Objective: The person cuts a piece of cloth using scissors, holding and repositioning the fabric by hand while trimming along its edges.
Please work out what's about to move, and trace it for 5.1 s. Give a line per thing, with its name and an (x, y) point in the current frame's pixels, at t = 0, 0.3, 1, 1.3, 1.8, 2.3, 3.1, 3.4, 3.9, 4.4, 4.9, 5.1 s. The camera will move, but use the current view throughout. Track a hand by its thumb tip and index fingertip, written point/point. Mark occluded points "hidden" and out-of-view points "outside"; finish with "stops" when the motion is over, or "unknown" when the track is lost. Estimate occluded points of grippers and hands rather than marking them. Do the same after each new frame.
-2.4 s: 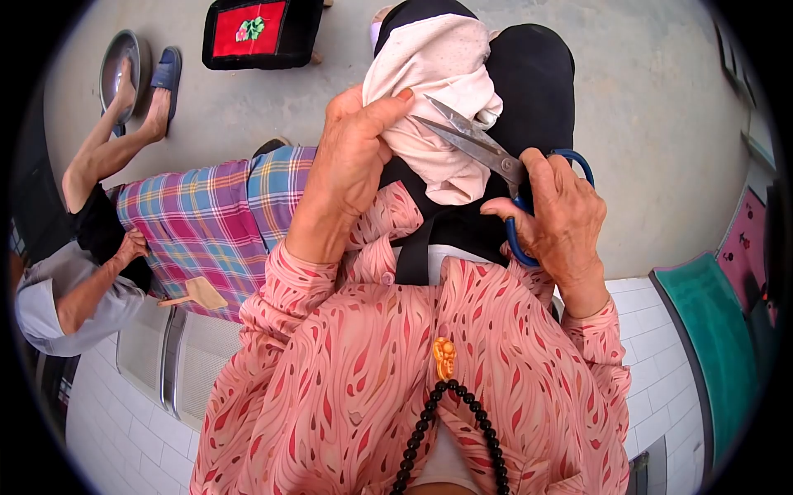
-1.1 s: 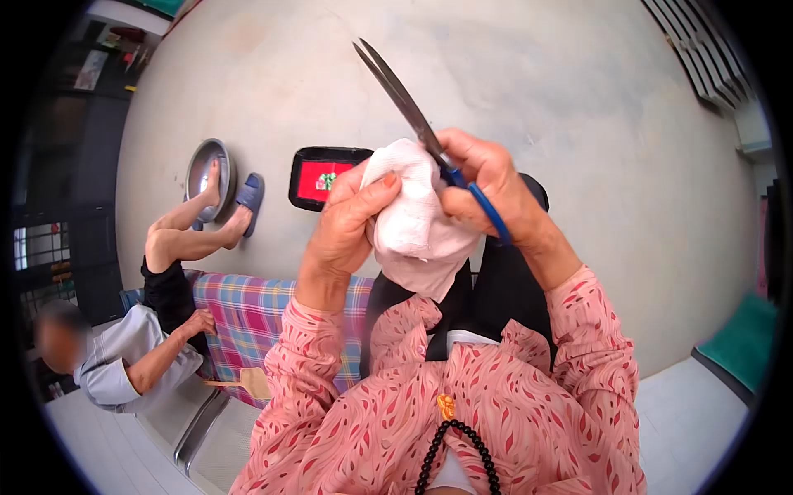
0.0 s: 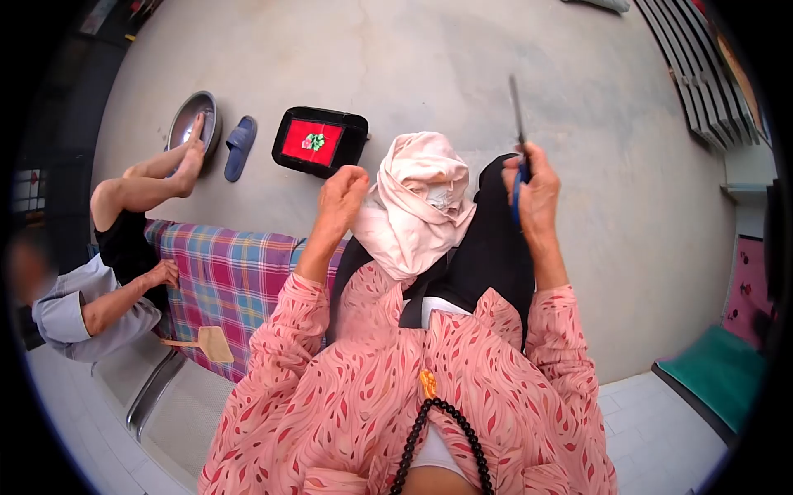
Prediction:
pale pink cloth: (415, 204) (415, 203) (421, 209) (419, 210) (385, 150) (421, 183) (415, 184) (424, 189) (428, 188) (438, 186) stops
blue-handled scissors: (520, 151) (449, 167) (451, 137) (438, 127) (560, 104) (496, 189) (479, 198) (484, 175) (486, 182) (509, 210) (500, 226) (488, 231)
left hand: (368, 178)/(370, 179) (392, 196)/(391, 204) (409, 184)/(405, 202) (407, 177)/(404, 190) (282, 138)/(300, 127) (365, 212)/(365, 219) (372, 186)/(372, 193) (423, 152)/(419, 153) (425, 142)/(426, 153) (433, 168)/(436, 174) (437, 180)/(443, 179) (431, 181)/(441, 179)
right hand: (512, 168)/(517, 148) (434, 179)/(451, 164) (428, 144)/(446, 136) (430, 139)/(442, 127) (532, 114)/(537, 95) (495, 206)/(499, 187) (458, 201)/(465, 200) (462, 185)/(478, 173) (461, 194)/(478, 183) (486, 220)/(498, 204) (476, 249)/(505, 216) (474, 256)/(498, 222)

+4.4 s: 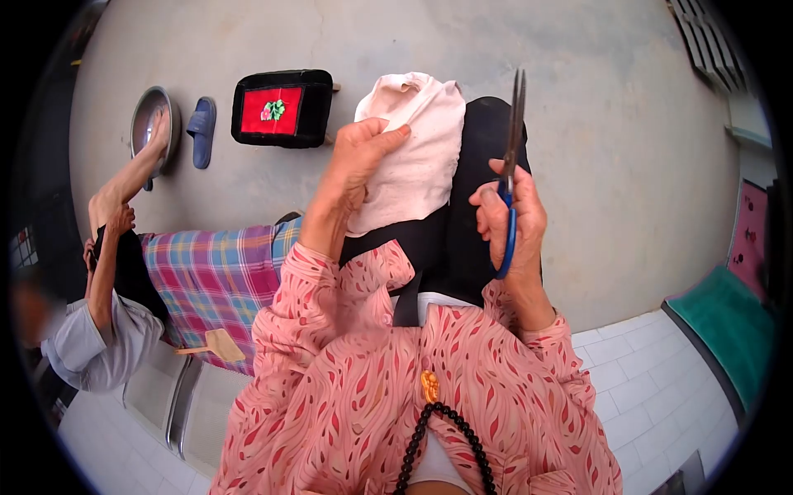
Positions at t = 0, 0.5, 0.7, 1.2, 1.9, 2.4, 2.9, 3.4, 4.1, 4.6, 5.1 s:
blue-handled scissors: (508, 173) (498, 193) (484, 198) (472, 184) (474, 184) (477, 186) (494, 179) (472, 192) (464, 186) (466, 188) (521, 192)
left hand: (405, 128)/(410, 135) (412, 144)/(421, 140) (405, 147)/(418, 140) (402, 148)/(418, 143) (402, 149)/(418, 141) (403, 149)/(418, 142) (402, 149)/(417, 140) (386, 162)/(401, 144) (385, 165)/(401, 145) (387, 163)/(404, 145) (404, 162)/(415, 142)
right hand: (481, 189)/(494, 165) (471, 223)/(504, 181) (470, 228)/(496, 187) (462, 215)/(485, 175) (460, 216)/(486, 176) (462, 218)/(488, 178) (474, 210)/(498, 175) (457, 227)/(483, 182) (456, 222)/(476, 176) (456, 223)/(478, 178) (492, 216)/(517, 183)

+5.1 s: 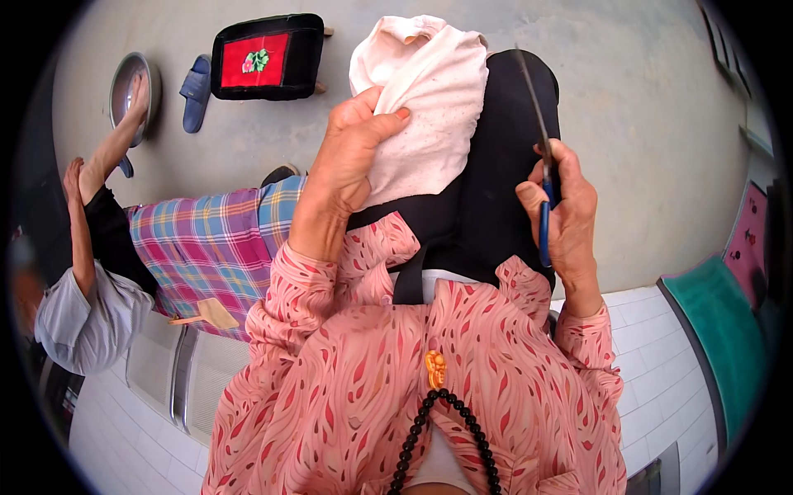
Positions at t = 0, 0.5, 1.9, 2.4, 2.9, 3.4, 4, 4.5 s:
blue-handled scissors: (546, 158) (504, 178) (498, 168) (502, 168) (496, 156) (496, 152) (535, 162) (502, 163)
left hand: (411, 114)/(423, 91) (410, 119)/(419, 98) (414, 130)/(420, 107) (410, 118)/(415, 93) (403, 122)/(409, 99) (401, 123)/(411, 94) (424, 122)/(424, 95) (411, 121)/(417, 96)
right hand: (512, 183)/(542, 147) (487, 210)/(519, 166) (480, 205)/(510, 159) (486, 202)/(518, 158) (486, 191)/(512, 144) (489, 189)/(510, 140) (502, 193)/(537, 147) (493, 200)/(519, 150)

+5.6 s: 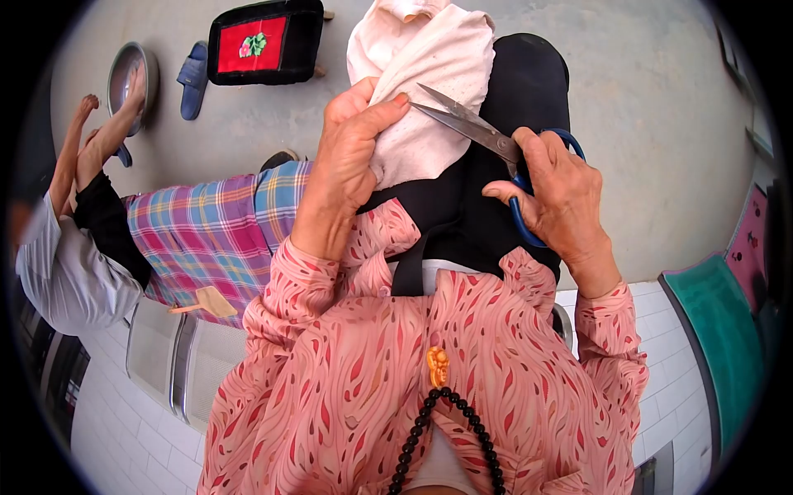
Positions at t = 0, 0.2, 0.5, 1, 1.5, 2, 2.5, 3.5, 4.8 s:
blue-handled scissors: (507, 148) (504, 144) (502, 142) (512, 146) (555, 147) (502, 158) (497, 155) (497, 154) (509, 149)
left hand: (409, 97)/(420, 77) (406, 98)/(419, 77) (406, 98)/(419, 77) (402, 99)/(415, 84) (393, 123)/(402, 92) (407, 140)/(409, 96) (407, 141)/(413, 99) (410, 138)/(411, 95) (414, 139)/(407, 94)
right hand: (489, 187)/(521, 138) (486, 183)/(518, 134) (485, 183)/(518, 137) (494, 183)/(524, 135) (529, 175)/(550, 127) (495, 200)/(517, 149) (490, 197)/(510, 142) (488, 200)/(510, 144) (489, 194)/(513, 137)

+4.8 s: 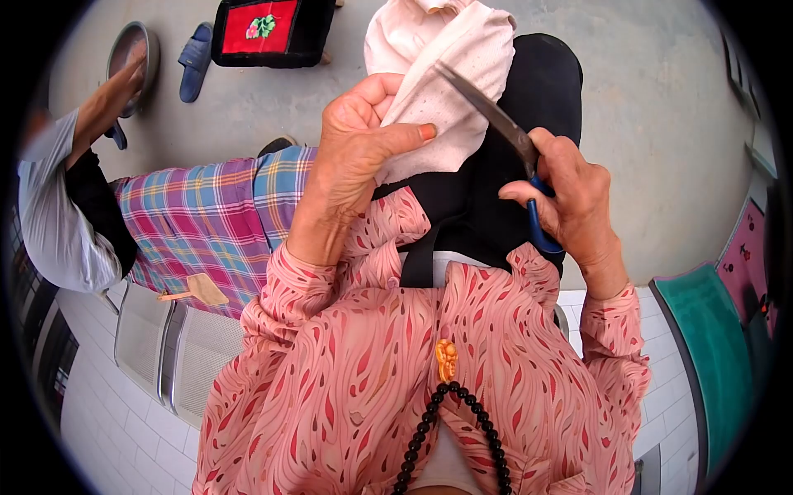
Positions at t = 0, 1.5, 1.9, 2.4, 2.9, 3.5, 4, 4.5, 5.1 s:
pale pink cloth: (441, 84) (440, 76) (439, 79) (440, 66) (443, 54) (463, 78) (457, 87) (452, 85) (448, 81)
blue-handled scissors: (525, 148) (506, 144) (534, 134) (509, 143) (505, 152) (520, 181) (597, 182) (519, 177) (512, 167)
left hand: (435, 131)/(428, 85) (415, 120)/(410, 81) (414, 113)/(409, 77) (415, 113)/(410, 77) (419, 123)/(406, 79) (440, 142)/(433, 99) (425, 141)/(439, 108) (424, 142)/(444, 110) (422, 147)/(437, 112)
right hand: (503, 192)/(531, 137) (501, 187)/(523, 128) (506, 182)/(537, 123) (496, 184)/(523, 128) (492, 193)/(523, 143) (496, 218)/(532, 170) (569, 201)/(597, 160) (504, 215)/(534, 163) (501, 209)/(530, 153)

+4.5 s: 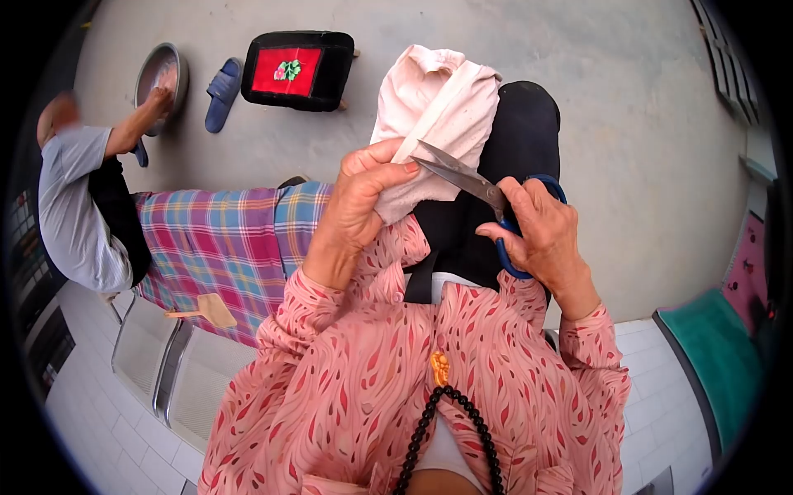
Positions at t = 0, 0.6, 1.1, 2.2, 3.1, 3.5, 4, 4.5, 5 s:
pale pink cloth: (436, 124) (433, 120) (411, 110) (432, 124) (438, 125) (437, 125) (430, 126) stops
blue-handled scissors: (494, 196) (487, 186) (489, 186) (526, 179) (490, 194) (488, 193) (503, 181) (480, 193) (489, 187)
left hand: (415, 166)/(432, 144) (413, 169)/(425, 144) (413, 172)/(430, 148) (399, 158)/(408, 149) (400, 164)/(406, 151) (400, 166)/(404, 152) (394, 170)/(400, 157) (399, 178)/(417, 153) (392, 188)/(410, 165)
right hand: (485, 229)/(505, 183) (480, 222)/(500, 174) (478, 224)/(500, 177) (500, 213)/(527, 167) (479, 230)/(501, 183) (479, 229)/(500, 182) (482, 226)/(507, 174) (470, 231)/(492, 181) (471, 231)/(493, 179)

